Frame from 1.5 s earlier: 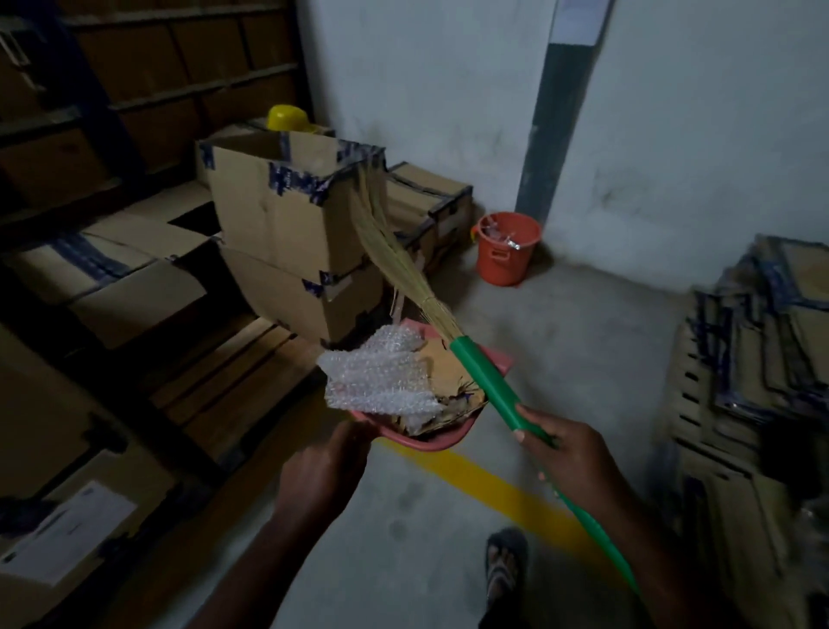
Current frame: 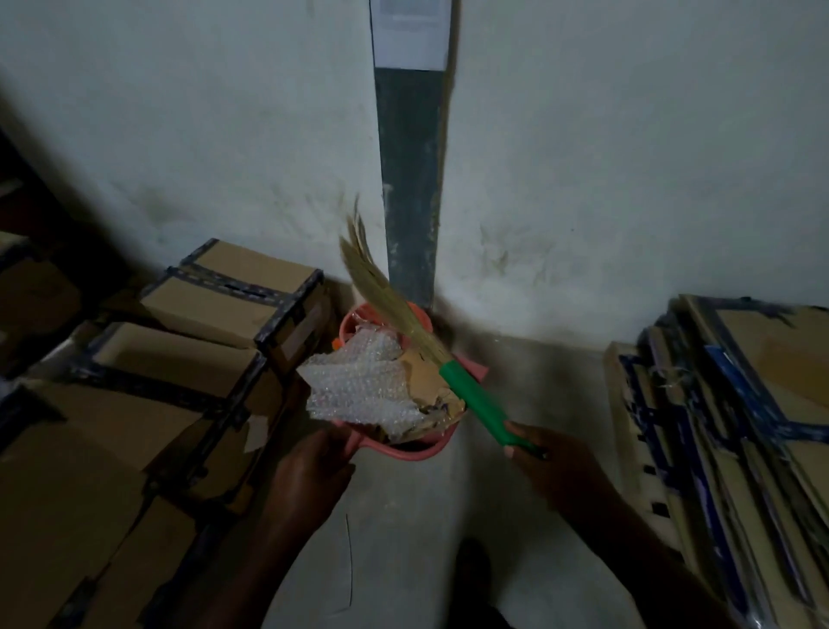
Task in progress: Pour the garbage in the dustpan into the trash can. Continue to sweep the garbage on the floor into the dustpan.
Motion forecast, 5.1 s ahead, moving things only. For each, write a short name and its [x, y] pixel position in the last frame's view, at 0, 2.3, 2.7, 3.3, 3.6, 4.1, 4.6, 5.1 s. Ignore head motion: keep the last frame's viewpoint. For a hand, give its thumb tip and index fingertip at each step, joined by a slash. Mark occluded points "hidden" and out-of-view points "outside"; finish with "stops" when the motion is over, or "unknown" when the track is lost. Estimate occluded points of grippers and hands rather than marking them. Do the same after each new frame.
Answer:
pink dustpan: [404, 405] hidden hidden [397, 274] [402, 295] [458, 453] outside outside
grass broom with green handle: [451, 371] [428, 251] [435, 251] [446, 250] [439, 268] [437, 372] [431, 590] outside
bubble wrap sheet: [360, 381] hidden [400, 328] [400, 328] [400, 328] [400, 328] hidden hidden
bunch of torn cardboard scraps: [431, 389] hidden [419, 258] hidden hidden hidden hidden hidden
right hand: [508, 451]/[508, 423] [457, 248]/[452, 260] unknown

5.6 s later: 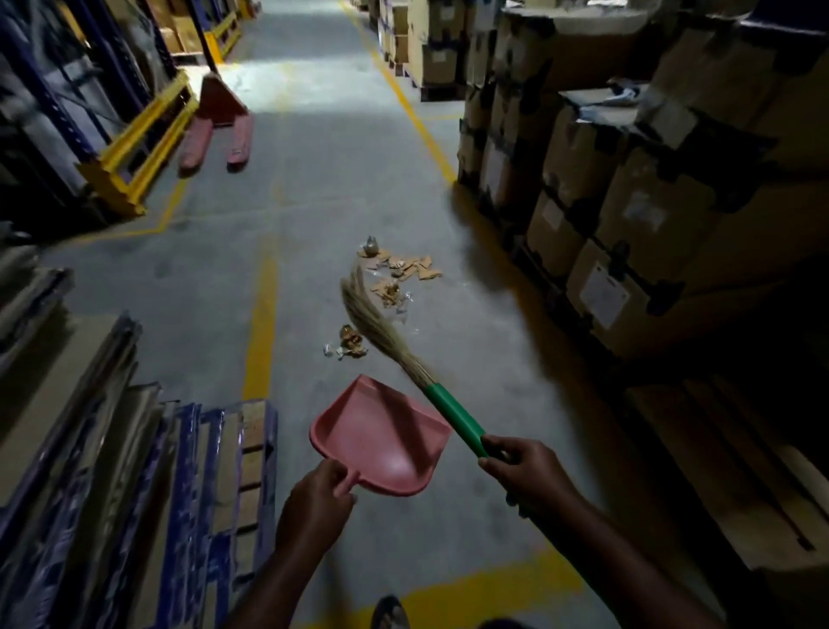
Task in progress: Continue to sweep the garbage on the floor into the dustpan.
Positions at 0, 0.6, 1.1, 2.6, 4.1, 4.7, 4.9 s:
pink dustpan: [381, 437] [338, 312] [325, 289] [348, 348] [350, 349] [342, 353] [324, 353]
grass broom with green handle: [435, 390] [363, 283] [329, 261] [398, 310] [394, 361] [390, 326] [384, 326]
clump of crumpled brown paper: [351, 341] [351, 341] [351, 341] [351, 341] [341, 374] [335, 376] [315, 375]
crumpled clear plastic wrap: [383, 320] [383, 320] [383, 320] hidden [347, 360] [340, 358] [322, 355]
left hand: [357, 498]/[346, 485] [327, 337]/[322, 333] [313, 306]/[311, 302] [340, 365]/[334, 361] [337, 367]/[334, 362] [326, 373]/[320, 368] [308, 374]/[301, 368]
right hand: [482, 463]/[485, 438] [395, 306]/[395, 302] [357, 270]/[354, 272] [415, 323]/[417, 322] [414, 374]/[414, 373] [409, 346]/[408, 341] [404, 342]/[404, 338]

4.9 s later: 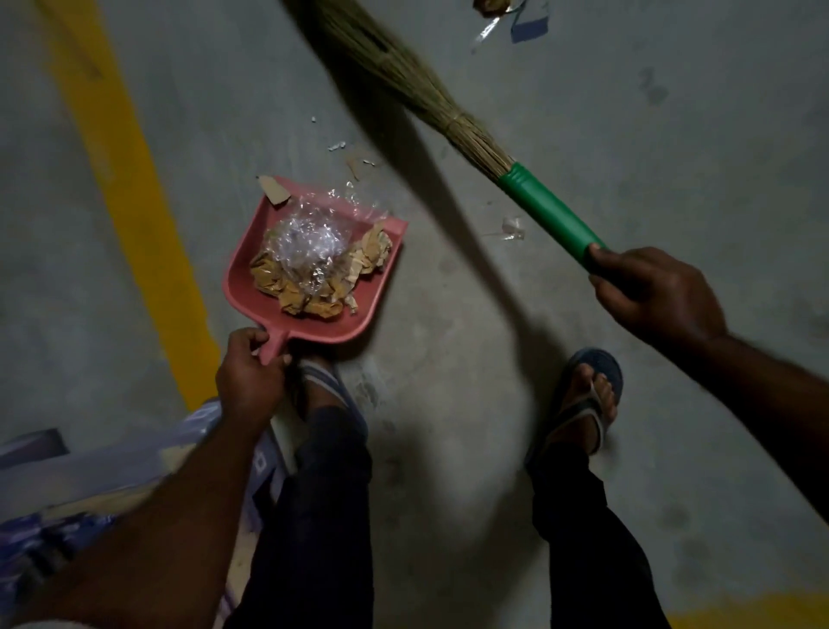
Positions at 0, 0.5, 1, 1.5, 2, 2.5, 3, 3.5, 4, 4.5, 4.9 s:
pink dustpan: [315, 263] [294, 243] [329, 265] [404, 282] [436, 283] [424, 246] [363, 150] outside hidden hidden hidden
grass broom with green handle: [513, 178] [431, 284] [592, 265] [574, 322] [611, 352] [580, 362] [610, 202] [720, 16] hidden hidden hidden
clump of crumpled brown paper: [308, 288] [256, 266] [303, 274] [474, 321] [552, 345] [573, 340] [447, 218] hidden hidden hidden hidden
crumpled clear plastic wrap: [308, 239] [273, 223] [322, 215] [406, 244] [463, 238] [399, 242] [319, 131] outside hidden hidden hidden
left hand: [289, 358]/[264, 342] [260, 311]/[243, 299] [285, 346]/[271, 334] [361, 358]/[344, 344] [378, 348]/[376, 332] [373, 332]/[358, 307] [306, 265]/[284, 241] [231, 213]/[182, 171] unknown
right hand: [599, 281]/[592, 247] [522, 359]/[511, 335] [660, 385]/[661, 355] [653, 439]/[649, 406] [683, 461]/[672, 427] [679, 481]/[668, 446] [697, 356]/[702, 319] [821, 370]/outside unknown

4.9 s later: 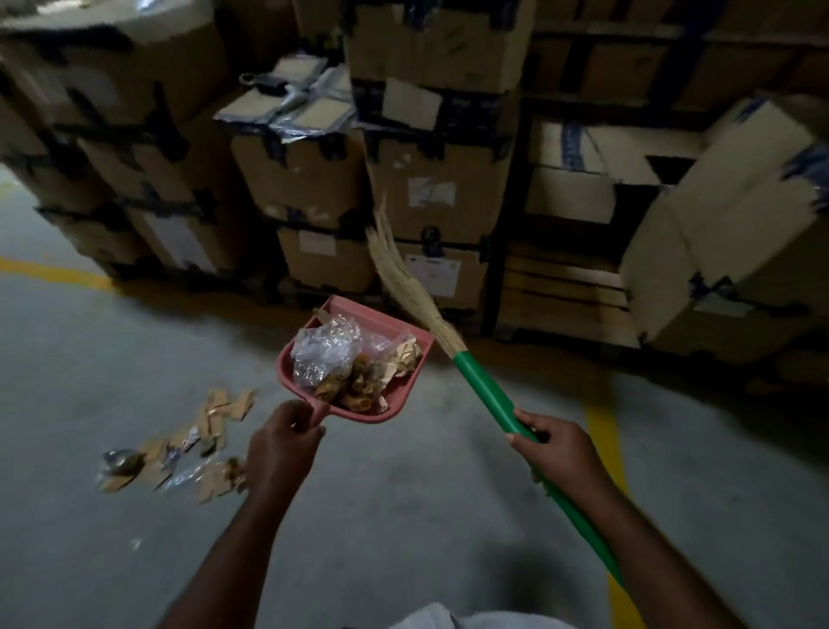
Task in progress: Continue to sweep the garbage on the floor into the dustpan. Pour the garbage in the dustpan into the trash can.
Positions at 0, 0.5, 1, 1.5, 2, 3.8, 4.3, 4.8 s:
pink dustpan: [355, 361] [631, 359] [787, 356] outside outside hidden hidden outside
grass broom with green handle: [464, 361] [780, 418] outside outside outside hidden hidden outside
clump of crumpled brown paper: [359, 386] [621, 385] [766, 369] outside outside hidden outside hidden
crumpled clear plastic wrap: [326, 351] [607, 336] [769, 324] outside outside hidden outside outside
left hand: [326, 430]/[313, 410] [578, 409]/[572, 382] [716, 368]/[711, 354] [823, 364]/[825, 346] outside unknown
right hand: [510, 439]/[517, 409] outside outside outside outside unknown

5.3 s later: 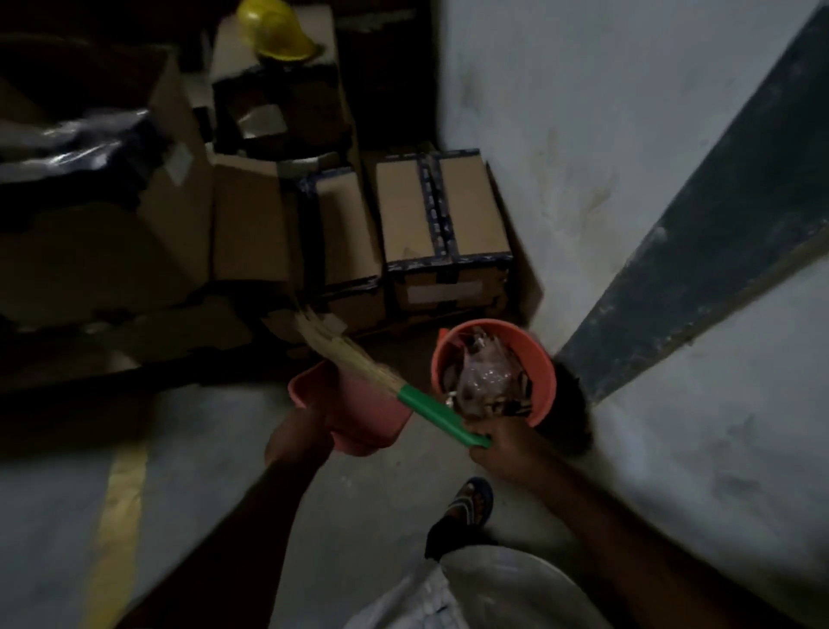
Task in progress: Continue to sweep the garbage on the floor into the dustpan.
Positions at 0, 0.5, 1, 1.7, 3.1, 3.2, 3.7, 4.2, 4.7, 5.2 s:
pink dustpan: [352, 407] outside outside outside outside outside outside outside outside outside
grass broom with green handle: [407, 393] outside outside outside outside outside outside outside outside outside
left hand: [322, 430]/[323, 412] outside outside outside outside outside outside outside outside outside
right hand: [470, 451]/[465, 427] outside/[150, 596] outside outside outside outside outside outside outside outside

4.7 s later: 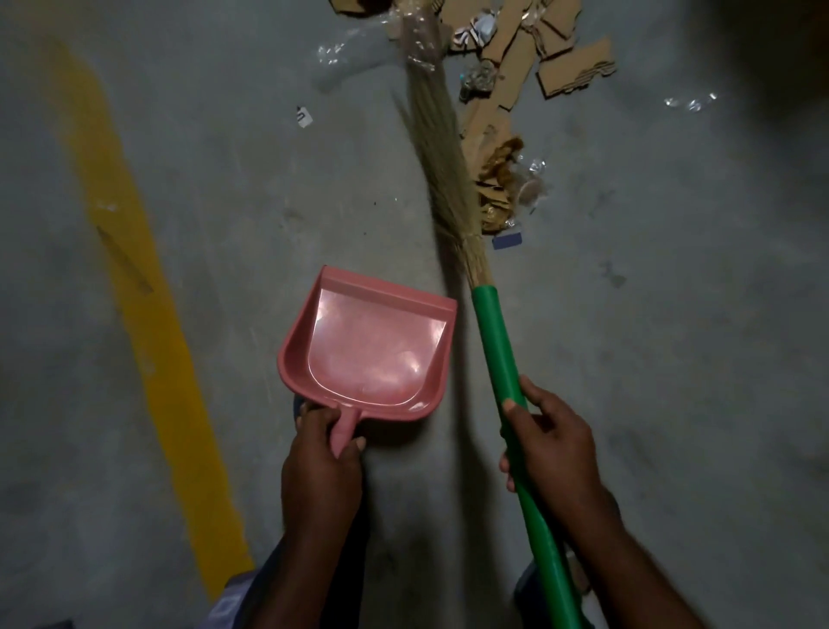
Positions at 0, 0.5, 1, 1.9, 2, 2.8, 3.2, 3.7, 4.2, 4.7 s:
pink dustpan: [370, 346] [353, 338] [341, 334] [372, 329] [377, 329] [400, 266] [403, 265] [400, 269] [349, 283] [295, 239]
grass broom with green handle: [484, 294] [380, 288] [410, 213] [464, 254] [506, 254] [616, 327] [573, 327] [552, 368] [514, 234] [454, 263]
crumpled brown paper with string: [497, 185] [497, 185] [497, 185] [497, 185] [497, 185] [497, 185] [454, 250] [398, 273] [359, 287] [323, 257]
printed cardboard scrap: [484, 132] [484, 132] [484, 132] [484, 132] [484, 132] [484, 132] [484, 132] [385, 234] [331, 247] [281, 201]
clear plastic strip: [376, 45] [391, 24] [395, 44] [454, 130] [454, 130] [454, 130] [454, 130] [454, 130] [454, 130] [328, 108]
small grey crumpled wad: [479, 79] [479, 79] [479, 79] [479, 79] [479, 79] [479, 79] [479, 79] [479, 79] [479, 79] [332, 201]
torn cardboard strip: [576, 67] [576, 67] [576, 67] [576, 67] [576, 67] hidden hidden [456, 146] [443, 164] [443, 164]
left hand: [360, 441]/[342, 415] [347, 431]/[327, 406] [337, 427]/[319, 403] [346, 420]/[331, 399] [337, 416]/[325, 397] [334, 310]/[330, 286] [336, 307]/[334, 281] [336, 315]/[331, 292] [280, 345]/[276, 323] [225, 289]/[225, 268]
right hand: [507, 406]/[519, 375] [431, 422]/[432, 389] [421, 305]/[425, 287] [485, 393]/[511, 357] [540, 387]/[561, 351] [660, 448]/[676, 418] [621, 426]/[630, 395] [605, 493]/[611, 460] [570, 337]/[583, 305] [521, 344]/[523, 310]

